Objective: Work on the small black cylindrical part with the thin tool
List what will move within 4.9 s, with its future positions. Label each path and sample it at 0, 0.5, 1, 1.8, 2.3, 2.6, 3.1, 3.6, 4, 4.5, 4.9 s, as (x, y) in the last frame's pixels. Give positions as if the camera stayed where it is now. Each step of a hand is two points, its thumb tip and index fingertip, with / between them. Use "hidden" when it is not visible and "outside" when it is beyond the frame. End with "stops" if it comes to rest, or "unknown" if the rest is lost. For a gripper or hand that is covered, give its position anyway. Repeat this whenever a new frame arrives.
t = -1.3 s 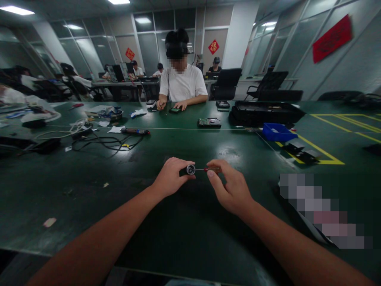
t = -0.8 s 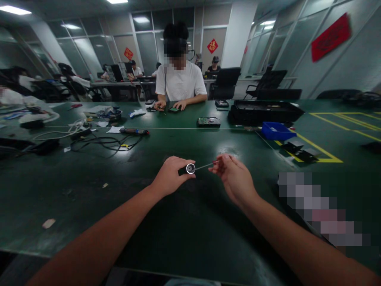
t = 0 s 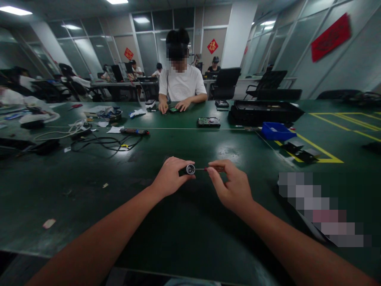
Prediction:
right hand: (210, 170)/(209, 169) (221, 156)/(215, 159) (218, 161)/(213, 161) (218, 159)/(212, 161) (218, 160)/(213, 160) (206, 167)/(213, 172) (208, 173)/(204, 169) (224, 153)/(216, 161) (217, 159)/(212, 162) (204, 171)/(210, 175) (209, 171)/(205, 169)

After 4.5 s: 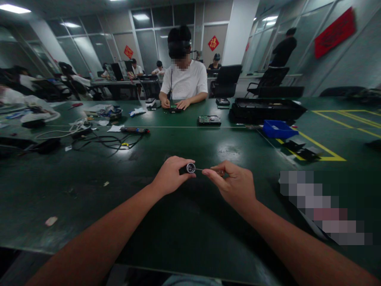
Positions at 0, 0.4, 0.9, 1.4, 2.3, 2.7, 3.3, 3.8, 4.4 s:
thin red-handled screwdriver: (209, 170) (208, 168) (214, 162) (209, 167) (216, 162) (220, 154) (225, 154) (216, 163) (214, 169)
small round black and silver insert: (190, 168) (190, 167) (190, 167) (191, 168) (197, 174) (217, 163) (221, 160) (216, 165) (209, 172)
right hand: (204, 169)/(211, 173) (210, 169)/(205, 167) (225, 151)/(219, 156) (208, 163)/(212, 168) (224, 151)/(221, 156) (222, 151)/(223, 151) (227, 157)/(223, 151) (212, 167)/(211, 165) (209, 176)/(207, 171)

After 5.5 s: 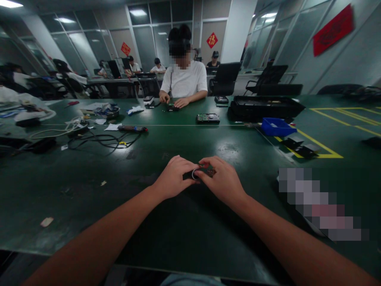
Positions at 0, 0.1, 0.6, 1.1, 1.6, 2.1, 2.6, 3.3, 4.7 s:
black cylinder with silver rim: (190, 175) (190, 176) (186, 165) stops
thin red-handled screwdriver: (206, 166) (206, 166) (215, 159) (207, 163) (206, 166) (206, 165) (209, 160) (207, 166) (208, 163)
small round black and silver insert: (196, 174) (196, 175) (189, 165) stops
left hand: (198, 180)/(201, 170) (198, 181)/(202, 171) (193, 171)/(193, 160) (191, 169)/(192, 158) (192, 171)/(194, 160) stops
right hand: (198, 171)/(198, 165) (198, 172)/(199, 164) (209, 159)/(204, 157) (208, 164)/(205, 159) (205, 169)/(200, 163) (206, 167)/(203, 160) (214, 156)/(212, 155) (206, 168)/(206, 165) (212, 159)/(208, 158)

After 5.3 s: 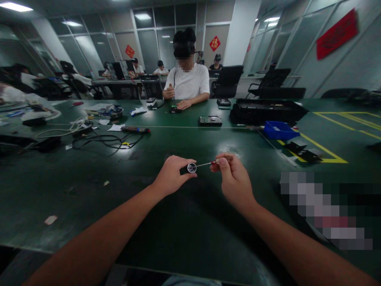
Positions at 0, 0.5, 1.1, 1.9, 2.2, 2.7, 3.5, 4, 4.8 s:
black cylinder with silver rim: (189, 168) (188, 168) (188, 168) (189, 168) (189, 170) (188, 170) (189, 169) (191, 176) (192, 178)
thin red-handled screwdriver: (213, 163) (210, 169) (210, 166) (215, 161) (215, 163) (217, 163) (210, 182) (208, 174) (210, 170)
small round black and silver insert: (192, 168) (191, 168) (191, 167) (192, 168) (193, 170) (201, 181) (205, 186) (198, 175) (198, 177)
left hand: (196, 175)/(196, 162) (195, 174)/(196, 163) (195, 175)/(196, 162) (196, 175)/(197, 163) (195, 177)/(197, 164) (194, 176)/(195, 163) (195, 175)/(196, 163) (201, 184)/(204, 172) (202, 186)/(204, 174)
right hand: (221, 157)/(216, 158) (207, 166)/(215, 173) (214, 164)/(211, 160) (223, 156)/(218, 156) (221, 157)/(217, 158) (220, 157)/(217, 159) (206, 186)/(204, 188) (200, 175)/(196, 171) (200, 177)/(203, 170)

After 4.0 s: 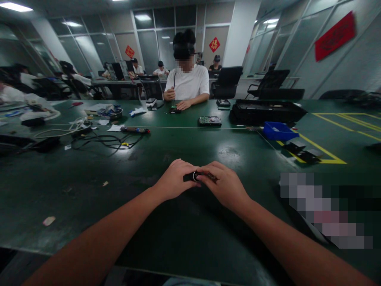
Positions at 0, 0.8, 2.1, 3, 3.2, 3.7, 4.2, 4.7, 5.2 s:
black cylinder with silver rim: (190, 176) (191, 179) (187, 167) stops
thin red-handled screwdriver: (208, 175) (209, 171) (209, 167) (209, 165) (212, 163) (210, 165) (210, 167) (209, 166) (214, 162)
small round black and silver insert: (197, 176) (198, 178) (189, 167) stops
left hand: (201, 184)/(204, 172) (201, 187)/(204, 174) (194, 173)/(195, 161) stops
right hand: (200, 176)/(195, 172) (199, 177)/(202, 171) (208, 168)/(207, 164) (213, 163)/(209, 160) (222, 153)/(215, 158) (216, 161)/(211, 158) (212, 165)/(207, 158) (213, 164)/(209, 159) (224, 154)/(217, 157)

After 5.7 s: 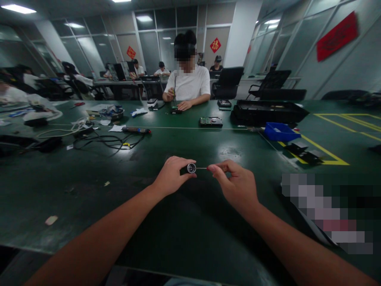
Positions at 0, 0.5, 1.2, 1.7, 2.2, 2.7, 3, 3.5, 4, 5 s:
thin red-handled screwdriver: (210, 168) (210, 168) (213, 164) (214, 164) (210, 170) (212, 166) (217, 162) (222, 157) (218, 168) (212, 174)
small round black and silver insert: (192, 168) (191, 168) (191, 167) (192, 168) (193, 169) (193, 168) (196, 170) (211, 173) (211, 173) (198, 172)
right hand: (210, 165)/(213, 171) (209, 170)/(208, 170) (221, 155)/(217, 160) (221, 158)/(216, 160) (208, 169)/(211, 170) (216, 164)/(212, 161) (227, 152)/(222, 158) (224, 155)/(225, 155) (213, 167)/(213, 169) (202, 175)/(197, 172)

